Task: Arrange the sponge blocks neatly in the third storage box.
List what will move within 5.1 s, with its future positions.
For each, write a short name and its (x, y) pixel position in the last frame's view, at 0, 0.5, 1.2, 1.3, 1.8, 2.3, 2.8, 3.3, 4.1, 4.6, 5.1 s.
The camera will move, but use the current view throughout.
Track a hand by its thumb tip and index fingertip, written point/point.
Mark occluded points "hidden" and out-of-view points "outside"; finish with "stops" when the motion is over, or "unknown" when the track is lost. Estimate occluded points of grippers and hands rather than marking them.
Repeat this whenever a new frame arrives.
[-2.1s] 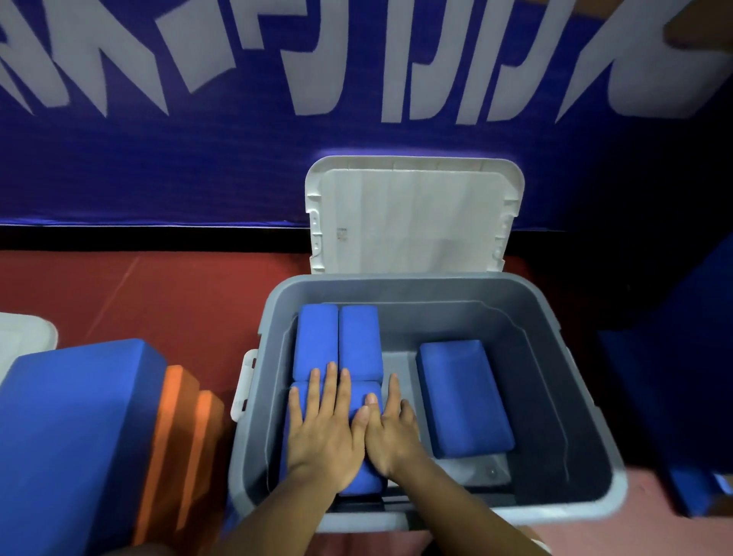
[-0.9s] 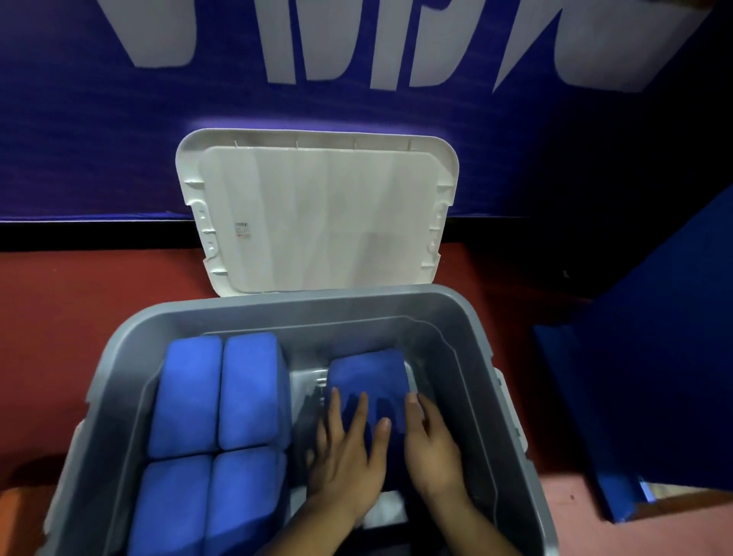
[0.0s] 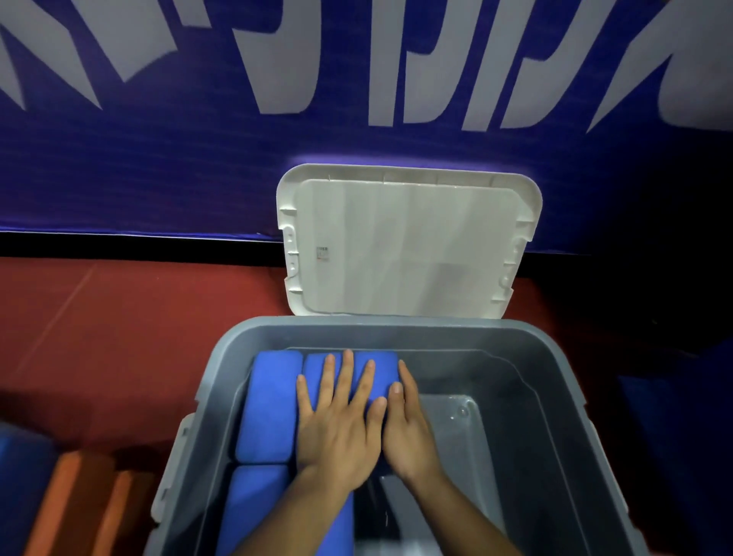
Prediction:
blue sponge block: (378, 395) (380, 417) (382, 410) (382, 410) (382, 410) (382, 410) (382, 410) (382, 410) (382, 410) (385, 407) (375, 402)
blue sponge block: (21, 487) (21, 487) (27, 491) (39, 491) (134, 412) (451, 547) (416, 555) (382, 530) (382, 546) stops
left hand: (374, 396)/(366, 381) (357, 412)/(345, 352) outside outside outside outside/(390, 519) outside/(380, 473) (378, 540)/(348, 479) (370, 491)/(359, 452) (365, 436)/(348, 400) (367, 440)/(353, 402)
right hand: (398, 385)/(400, 362) (400, 388)/(411, 358) outside outside outside/(70, 485) outside/(575, 526) (460, 529)/(464, 465) (392, 496)/(399, 460) (394, 478)/(420, 435) (403, 399)/(406, 389) (392, 403)/(398, 387)

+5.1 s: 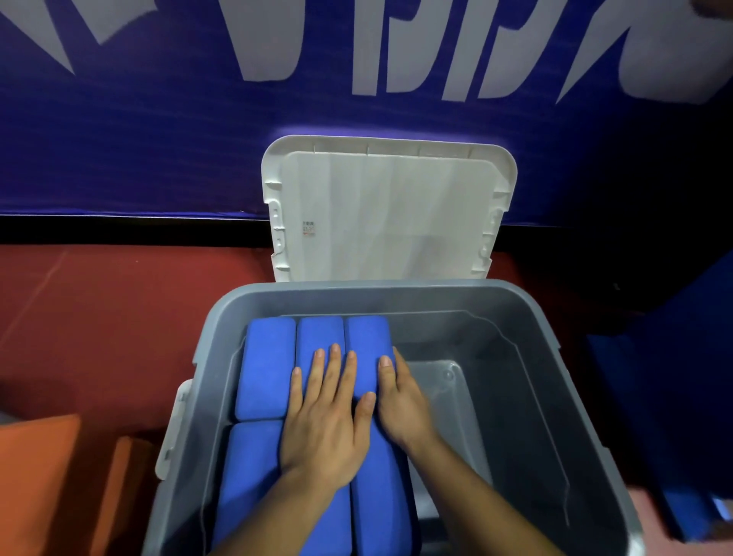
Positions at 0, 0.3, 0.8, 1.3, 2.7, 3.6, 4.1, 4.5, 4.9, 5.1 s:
orange sponge block: (37, 487) (37, 487) (37, 487) (81, 454) (422, 351) (418, 363) stops
orange sponge block: (124, 493) (124, 493) (124, 493) (124, 493) (124, 493) (124, 493) (57, 539) (15, 477) (307, 358) (489, 452)
left hand: (364, 388)/(347, 359) (348, 382)/(330, 364) (43, 524)/(46, 470) outside (417, 329)/(407, 289) (296, 361)/(287, 342) outside outside (187, 439)/(217, 273) outside/(434, 302)
right hand: (385, 358)/(389, 346) (381, 359)/(402, 344) (54, 490)/(106, 410) outside/(68, 454) (434, 297)/(431, 296) (344, 320)/(356, 296) outside/(71, 494) outside/(48, 447) (371, 337)/(415, 269) (606, 427)/(550, 310)

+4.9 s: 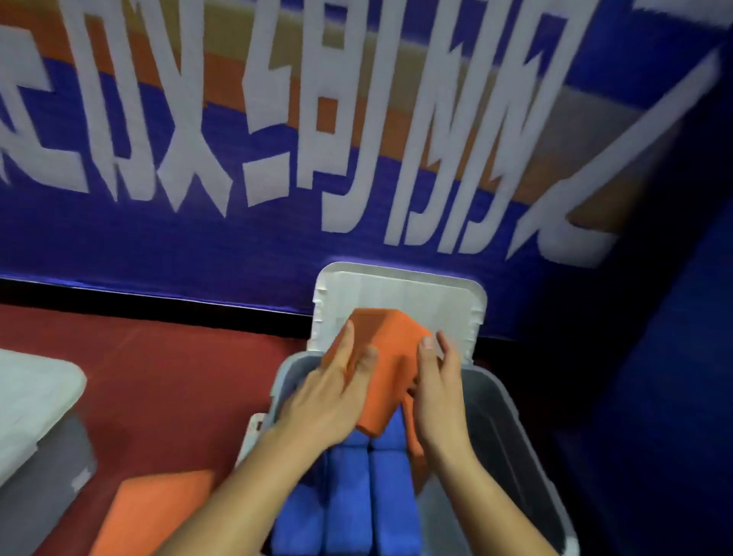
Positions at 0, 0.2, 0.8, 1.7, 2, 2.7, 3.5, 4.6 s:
orange sponge block: (381, 365) (475, 406) (497, 457) (440, 495) (437, 505) (438, 508) (442, 498) (442, 498)
orange sponge block: (155, 514) (155, 514) (155, 514) (155, 514) (155, 514) (155, 514) outside (367, 326)
left hand: (374, 351)/(354, 318) (477, 382)/(444, 324) (509, 423)/(489, 371) (433, 480)/(425, 455) (422, 457)/(411, 441) (426, 462)/(405, 443) (129, 535)/(109, 521) (369, 321)/(348, 297)
right hand: (424, 334)/(433, 326) (494, 358)/(488, 345) (507, 400)/(502, 385) (447, 459)/(450, 438) (439, 453)/(447, 428) (439, 453)/(440, 430) (166, 495)/(188, 465) (422, 328)/(417, 318)

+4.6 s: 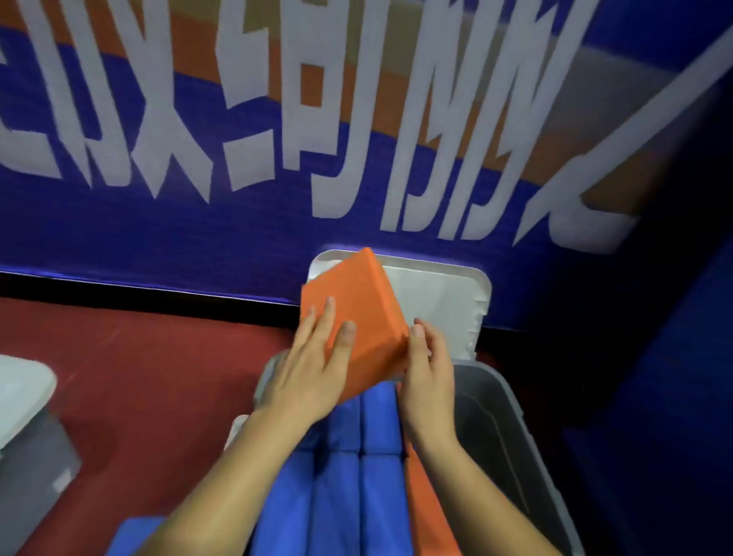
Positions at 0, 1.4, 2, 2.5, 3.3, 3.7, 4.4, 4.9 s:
orange sponge block: (355, 323) (455, 419) stops
blue sponge block: (137, 536) (137, 536) (137, 536) outside (115, 504) (185, 410) (461, 389) (565, 453)
left hand: (351, 323)/(332, 292) (452, 394)/(433, 381) (202, 465)/(199, 443) outside (118, 495)/(79, 471) (185, 396)/(149, 362) (486, 396)/(440, 341) (579, 411)/(545, 357)
right hand: (415, 328)/(411, 315) (464, 394)/(463, 383) (222, 428)/(236, 393) outside/(197, 542) (139, 497)/(167, 463) (221, 399)/(241, 370) (523, 379)/(494, 378) (570, 365)/(581, 349)

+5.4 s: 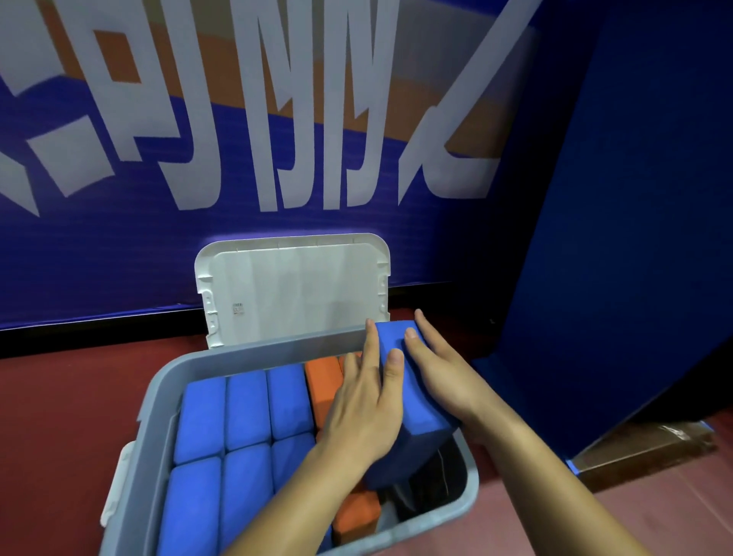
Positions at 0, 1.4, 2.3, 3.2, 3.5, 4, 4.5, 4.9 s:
orange sponge block: (349, 361) (349, 361) (349, 361) (366, 381) stops
blue sponge block: (410, 395) (435, 427) (387, 470) (398, 498) stops
left hand: (397, 348)/(373, 312) (434, 385)/(408, 334) (379, 438)/(370, 433) (348, 412)/(328, 404) (351, 414)/(333, 401) (348, 419)/(334, 410) (314, 437)/(294, 425) (316, 445)/(292, 421)
right hand: (409, 326)/(417, 303) (434, 356)/(432, 332) (392, 417)/(395, 394) (382, 376)/(397, 368) (371, 370)/(363, 367) (362, 376)/(373, 359) (337, 420)/(345, 386) (327, 438)/(337, 397)

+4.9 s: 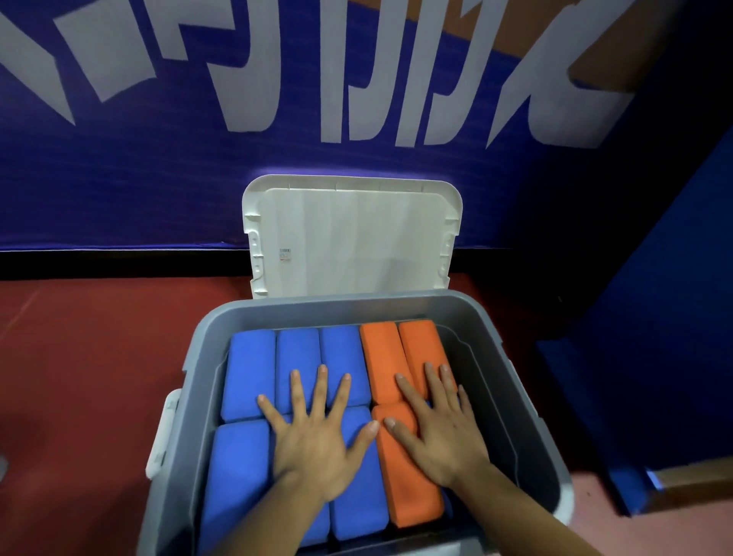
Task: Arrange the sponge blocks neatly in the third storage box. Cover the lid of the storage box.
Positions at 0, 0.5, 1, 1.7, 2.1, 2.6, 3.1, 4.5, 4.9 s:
white plastic box lid: (350, 238) (350, 238) (350, 238) (350, 238) (350, 238) (350, 238) (361, 238) (355, 401) (352, 402)
left hand: (375, 424)/(346, 390) (382, 443)/(347, 385) (379, 426)/(345, 375) (357, 404)/(334, 367) (353, 251)/(334, 229) (386, 190)/(365, 172) (383, 183)/(362, 168) (408, 546)/(368, 490) (370, 449)/(338, 400)
right hand: (389, 419)/(400, 372) (397, 431)/(403, 383) (392, 419)/(403, 372) (376, 397)/(389, 361) (387, 265)/(398, 243) (401, 203)/(406, 185) (393, 190)/(404, 189) (422, 544)/(441, 538) (435, 447)/(439, 404)

